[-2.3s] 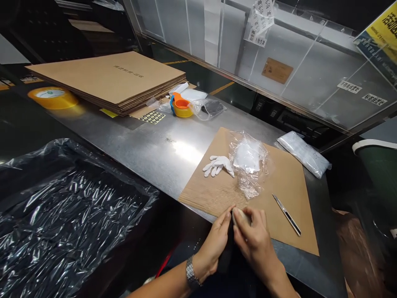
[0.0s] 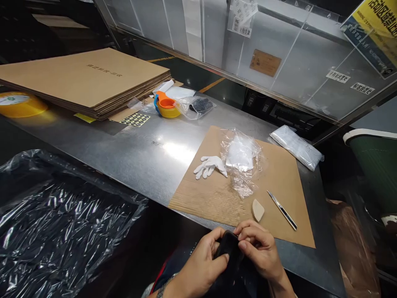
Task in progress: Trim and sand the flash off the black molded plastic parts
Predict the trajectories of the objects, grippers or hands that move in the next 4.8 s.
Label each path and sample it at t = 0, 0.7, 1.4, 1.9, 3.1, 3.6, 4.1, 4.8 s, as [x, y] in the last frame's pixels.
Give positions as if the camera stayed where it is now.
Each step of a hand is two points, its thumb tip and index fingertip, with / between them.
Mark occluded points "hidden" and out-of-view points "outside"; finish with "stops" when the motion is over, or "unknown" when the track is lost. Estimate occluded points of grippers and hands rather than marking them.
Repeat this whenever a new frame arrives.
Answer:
black molded plastic case: [228, 258] [223, 258] [203, 221] [194, 213] hidden hidden [183, 217] [175, 221]
utility knife: [282, 210] [282, 210] [282, 209] [220, 257] [214, 257] [215, 257] [214, 253] [208, 256]
left hand: [238, 256]/[231, 248] [227, 228]/[238, 239] [197, 200]/[213, 210] [179, 197]/[202, 199] unknown
right hand: [240, 245]/[238, 246] [242, 237]/[242, 242] [278, 208]/[278, 209] [219, 261]/[211, 256] [213, 254]/[222, 270] [214, 255]/[221, 272] [213, 256]/[214, 275] [213, 259]/[212, 245]

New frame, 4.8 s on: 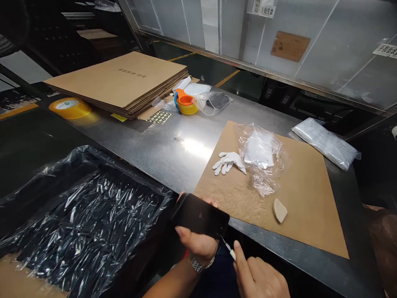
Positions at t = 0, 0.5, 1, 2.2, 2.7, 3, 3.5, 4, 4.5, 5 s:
black molded plastic case: [202, 218] [203, 217] [213, 211] hidden [224, 217] [231, 220] [241, 226] [244, 233] [247, 254] [246, 254]
utility knife: [234, 256] [235, 256] [253, 238] [253, 249] [250, 252] [248, 257] [245, 243] [247, 242] [272, 226] [270, 222]
left hand: [177, 224]/[188, 193] [180, 223]/[190, 194] [194, 196]/[217, 196] unknown
right hand: [238, 259]/[236, 243] [248, 260]/[236, 243] [254, 249]/[250, 226] [260, 255]/[252, 240] [257, 255]/[255, 261] [248, 259]/[247, 279] [240, 251]/[246, 255] [234, 254]/[247, 254] [258, 224]/[253, 224] [258, 221]/[263, 234]

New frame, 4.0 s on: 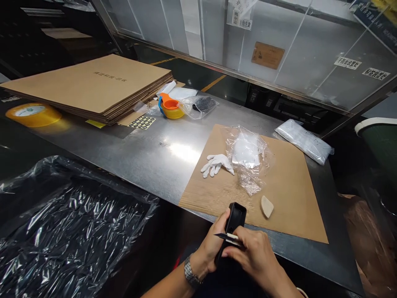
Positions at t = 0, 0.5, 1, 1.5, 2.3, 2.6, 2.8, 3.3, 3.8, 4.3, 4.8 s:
black molded plastic case: [231, 230] [235, 250] [234, 250] [233, 252] [233, 247] [232, 247] [233, 247] [233, 244] [235, 243] [228, 238] [227, 229]
utility knife: [234, 238] [257, 220] [255, 217] [256, 218] [259, 219] [265, 214] [257, 220] [259, 218] [257, 223] [264, 222] [263, 239]
left hand: [232, 208]/[235, 222] [235, 217]/[246, 235] [236, 218]/[244, 235] [235, 218]/[243, 236] [232, 216]/[241, 229] [233, 216]/[242, 235] [236, 218]/[244, 233] [238, 218]/[245, 236] [244, 223]/[251, 243] [232, 210]/[244, 228] [222, 215]/[220, 202]
right hand: [221, 251]/[235, 250] [244, 219]/[240, 221] [245, 218]/[249, 230] [245, 214]/[252, 228] [244, 219]/[248, 228] [252, 215]/[252, 222] [251, 230]/[251, 228] [255, 231]/[245, 227] [255, 237]/[248, 232] [251, 230]/[246, 226] [258, 251]/[249, 223]

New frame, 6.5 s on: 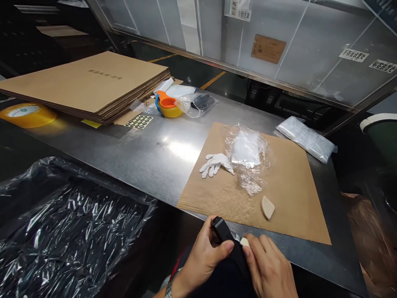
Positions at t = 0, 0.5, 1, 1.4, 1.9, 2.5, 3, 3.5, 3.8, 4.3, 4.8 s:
black molded plastic case: [233, 247] [232, 249] [232, 250] [232, 250] [235, 255] [234, 249] [228, 220] [227, 221] [221, 223] [224, 233] [225, 237]
utility knife: [247, 245] [248, 244] [245, 244] [247, 236] [243, 224] [290, 212] [288, 216] stops
left hand: [232, 243]/[226, 226] [234, 245]/[227, 226] [233, 246]/[227, 227] [232, 244]/[227, 228] [236, 257]/[232, 234] [223, 256]/[227, 220] [218, 216]/[218, 211] [213, 246]/[218, 235] [197, 255]/[205, 228] [203, 264]/[208, 235] [205, 263]/[198, 256]
right hand: [248, 248]/[244, 239] [249, 248]/[243, 238] [245, 248]/[241, 238] [247, 237]/[242, 242] [230, 227]/[234, 235] [287, 211]/[287, 206] [246, 230]/[247, 210] [242, 206]/[236, 202] [235, 206]/[231, 204] [238, 209]/[233, 207] [241, 210]/[235, 211]

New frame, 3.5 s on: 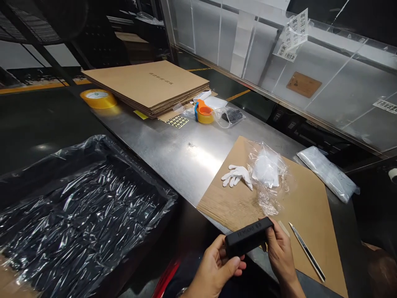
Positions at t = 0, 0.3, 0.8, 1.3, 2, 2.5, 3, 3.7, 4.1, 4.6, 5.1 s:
black molded plastic case: [249, 237] [244, 237] [246, 248] [247, 252] [245, 233] [250, 226] [254, 219] [253, 221] [253, 221] [253, 221] [258, 239]
small clear plastic bag: hidden hidden hidden hidden hidden hidden hidden [277, 186] [274, 196] [262, 198] [239, 202]
left hand: [241, 257]/[240, 248] [227, 262]/[231, 237] [230, 273]/[233, 245] [235, 272]/[224, 263] [238, 237]/[235, 233] unknown
right hand: [267, 225]/[259, 219] [259, 224]/[252, 220] [262, 227]/[254, 224] [264, 229]/[255, 229] [257, 213]/[253, 218] [263, 185]/[264, 182] [271, 180]/[270, 178] [282, 189]/[279, 194] [273, 194]/[278, 202] [265, 200]/[268, 203] [261, 242]/[257, 252]

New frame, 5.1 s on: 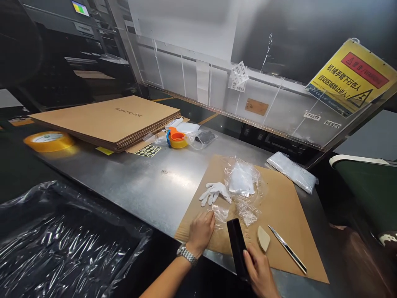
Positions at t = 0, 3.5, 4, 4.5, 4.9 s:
black molded plastic case: hidden outside outside [322, 197] [231, 227]
right hand: [241, 251]/[241, 264] outside unknown

